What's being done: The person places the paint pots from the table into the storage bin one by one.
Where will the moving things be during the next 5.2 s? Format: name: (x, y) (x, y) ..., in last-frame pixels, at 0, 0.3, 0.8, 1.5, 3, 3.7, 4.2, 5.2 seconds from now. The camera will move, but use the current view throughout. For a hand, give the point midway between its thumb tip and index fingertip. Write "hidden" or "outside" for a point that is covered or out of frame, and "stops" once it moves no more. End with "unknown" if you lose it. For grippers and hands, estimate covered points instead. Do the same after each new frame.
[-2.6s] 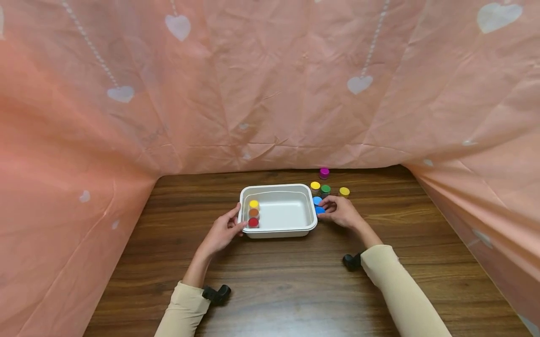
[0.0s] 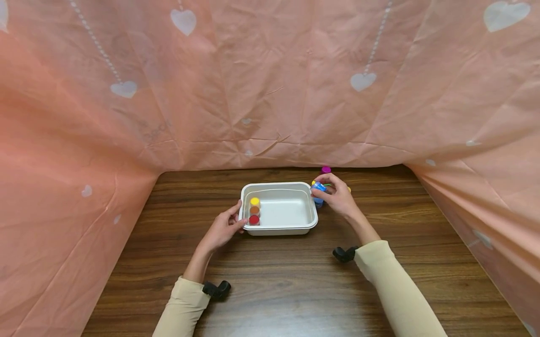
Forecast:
blue paint pot: (318, 189) (311, 188) (298, 190) (281, 191) (267, 200) stops
right hand: (318, 186) (313, 186) (302, 188) (282, 190) (270, 201) (270, 204) (270, 203) (276, 197)

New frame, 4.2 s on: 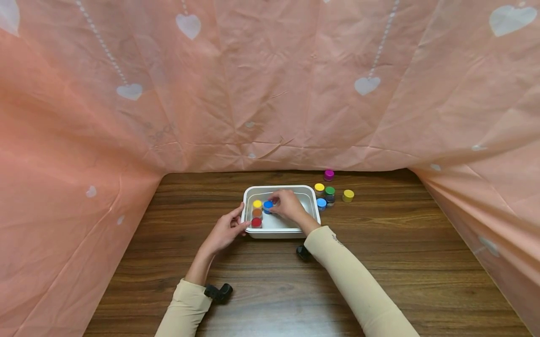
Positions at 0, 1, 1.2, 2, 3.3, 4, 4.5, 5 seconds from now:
right hand: (273, 206) (279, 200) (285, 196) (330, 189) (334, 198) (334, 202) (336, 195) (336, 191)

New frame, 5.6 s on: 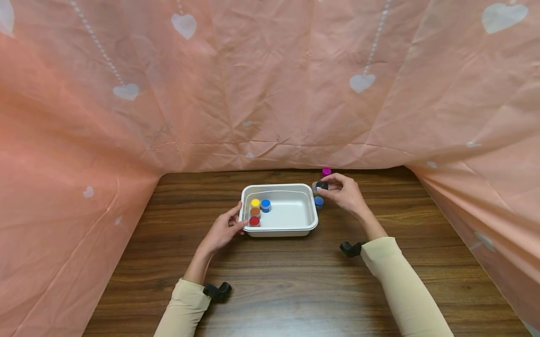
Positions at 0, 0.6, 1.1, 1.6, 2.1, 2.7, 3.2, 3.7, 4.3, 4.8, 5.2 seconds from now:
black paint pot: (321, 186) (309, 185) (306, 184) (303, 186) (298, 189) (288, 191) (283, 195) (277, 200) (270, 208) (269, 211) (267, 212)
right hand: (324, 186) (315, 186) (308, 184) (305, 185) (300, 188) (291, 191) (285, 195) (279, 201) (273, 209) stops

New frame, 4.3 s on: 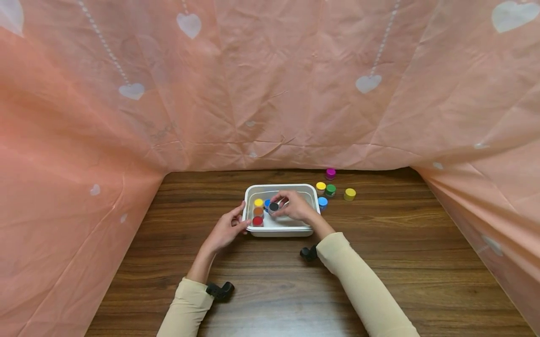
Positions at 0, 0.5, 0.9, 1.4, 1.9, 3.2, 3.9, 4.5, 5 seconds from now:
right hand: (276, 210) (275, 213) (274, 214) (274, 214) (274, 213) (328, 182) (351, 187) (350, 193) (346, 187)

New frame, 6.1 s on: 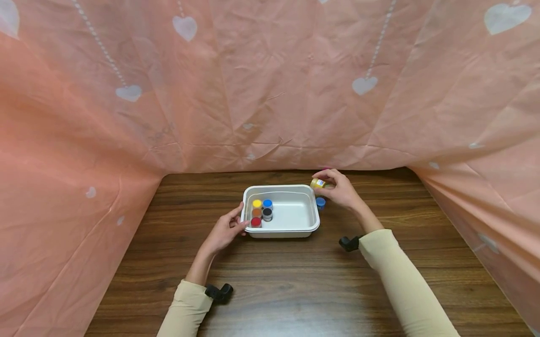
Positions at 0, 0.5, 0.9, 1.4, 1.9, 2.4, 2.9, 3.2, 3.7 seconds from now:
mustard yellow paint pot: (318, 183) (306, 190) (295, 193) (284, 201) (274, 212) (271, 219) (268, 221) stops
right hand: (318, 184) (305, 190) (297, 193) (287, 200) (276, 212) (274, 221) stops

